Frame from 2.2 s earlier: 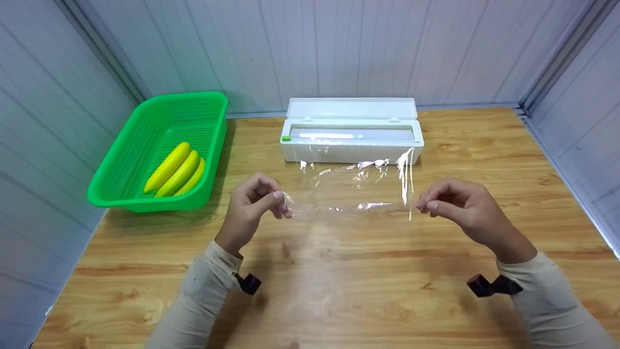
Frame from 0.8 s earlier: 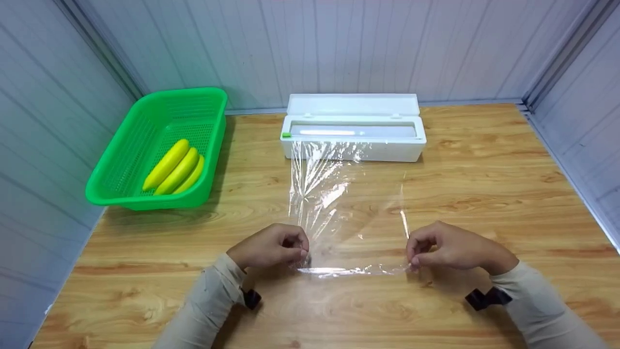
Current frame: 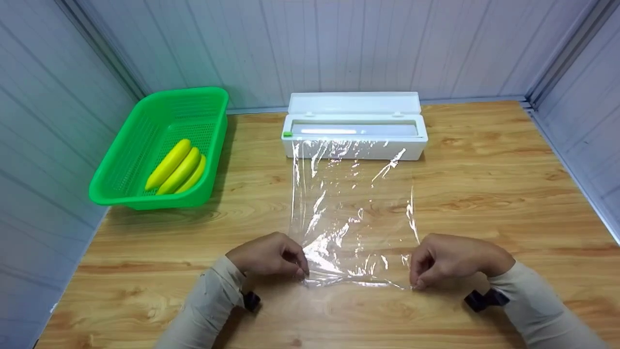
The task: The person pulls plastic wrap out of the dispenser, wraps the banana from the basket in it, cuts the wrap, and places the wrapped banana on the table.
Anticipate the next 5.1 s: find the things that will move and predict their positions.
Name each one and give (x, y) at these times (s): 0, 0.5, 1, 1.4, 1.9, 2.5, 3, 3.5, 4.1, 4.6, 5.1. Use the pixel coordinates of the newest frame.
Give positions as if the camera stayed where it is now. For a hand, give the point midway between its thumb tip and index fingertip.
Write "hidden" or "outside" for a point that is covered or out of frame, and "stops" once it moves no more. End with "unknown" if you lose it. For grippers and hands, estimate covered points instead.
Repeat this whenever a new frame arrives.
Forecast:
left hand: (300, 273) (302, 275) (305, 274) (307, 259) (304, 243) (306, 237) (310, 235) (309, 226) (306, 225) (299, 225) (286, 226)
right hand: (414, 285) (414, 285) (408, 273) (398, 234) (397, 212) (399, 193) (401, 183) (403, 174) (407, 153) stops

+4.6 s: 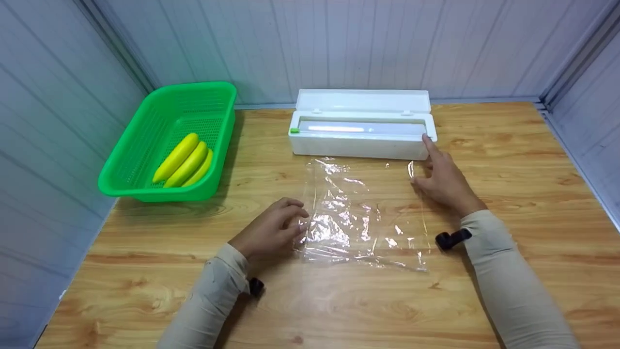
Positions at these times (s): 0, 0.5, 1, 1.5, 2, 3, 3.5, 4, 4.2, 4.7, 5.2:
left hand: (304, 222) (290, 222) (284, 215) (275, 203) (264, 190) (226, 164) (207, 159) (203, 158) (202, 157) (193, 161) (184, 159)

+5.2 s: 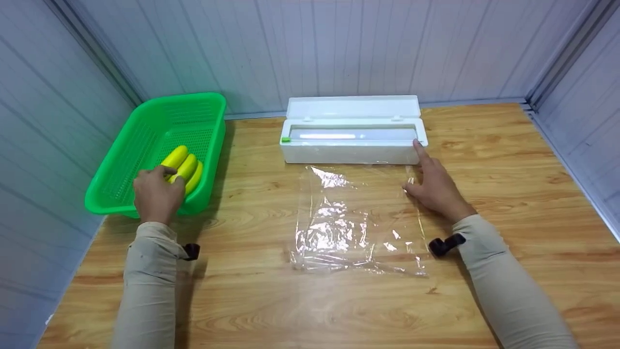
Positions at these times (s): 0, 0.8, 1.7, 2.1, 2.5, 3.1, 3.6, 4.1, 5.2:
bunch of yellow bananas: (181, 171) (176, 169) (180, 171) (179, 171) (181, 167) (180, 163) (181, 157) (181, 149) (214, 138)
left hand: (173, 173) (165, 170) (169, 174) (171, 178) (172, 178) (171, 173) (170, 168) (169, 163) (200, 151)

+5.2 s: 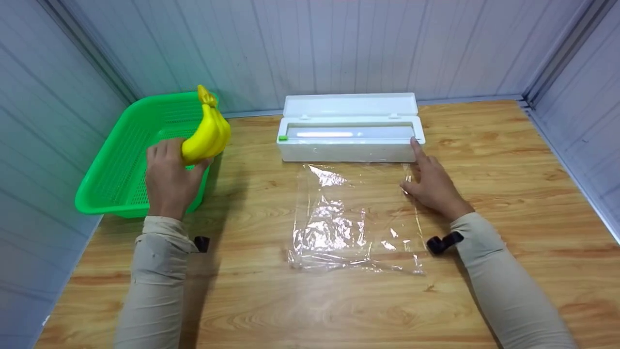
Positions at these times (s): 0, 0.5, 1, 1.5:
bunch of yellow bananas: (209, 136) (226, 142) (246, 147) (258, 152)
left hand: (196, 150) (210, 153) (231, 159) (243, 162)

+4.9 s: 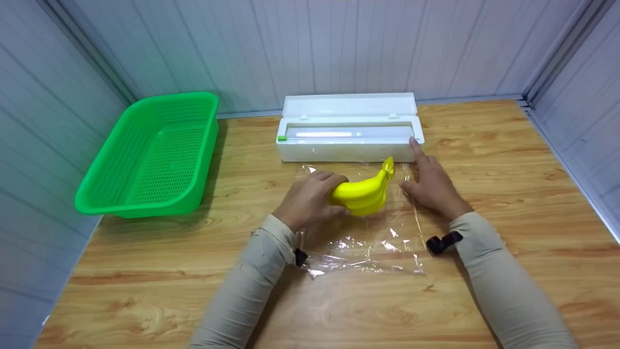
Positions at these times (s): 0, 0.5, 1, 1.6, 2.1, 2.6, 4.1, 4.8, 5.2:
left hand: (345, 196) (353, 198) (354, 201) (350, 196) (352, 191) (349, 191) (321, 204) (314, 242) (316, 251)
right hand: (404, 159) (404, 159) (405, 159) (404, 159) (404, 159) (403, 159) (405, 161) (402, 205) (395, 233)

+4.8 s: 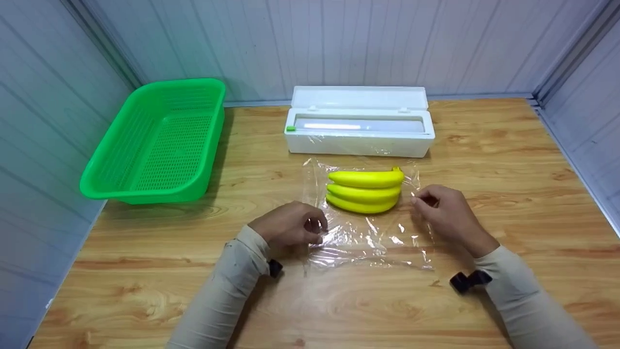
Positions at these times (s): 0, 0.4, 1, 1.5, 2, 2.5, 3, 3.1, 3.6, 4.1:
clear plastic wrap sheet: (365, 220) (365, 220) (364, 220) (363, 220) (363, 220) (363, 221) (363, 220) (363, 219) (363, 206) (364, 203)
left hand: (321, 234) (322, 243) (315, 253) (318, 243) (326, 247) (319, 258) (322, 234) (323, 226) (319, 195) (321, 192)
right hand: (410, 200) (403, 227) (406, 256) (393, 260) (404, 278) (405, 264) (403, 240) (401, 233) (401, 207) (404, 200)

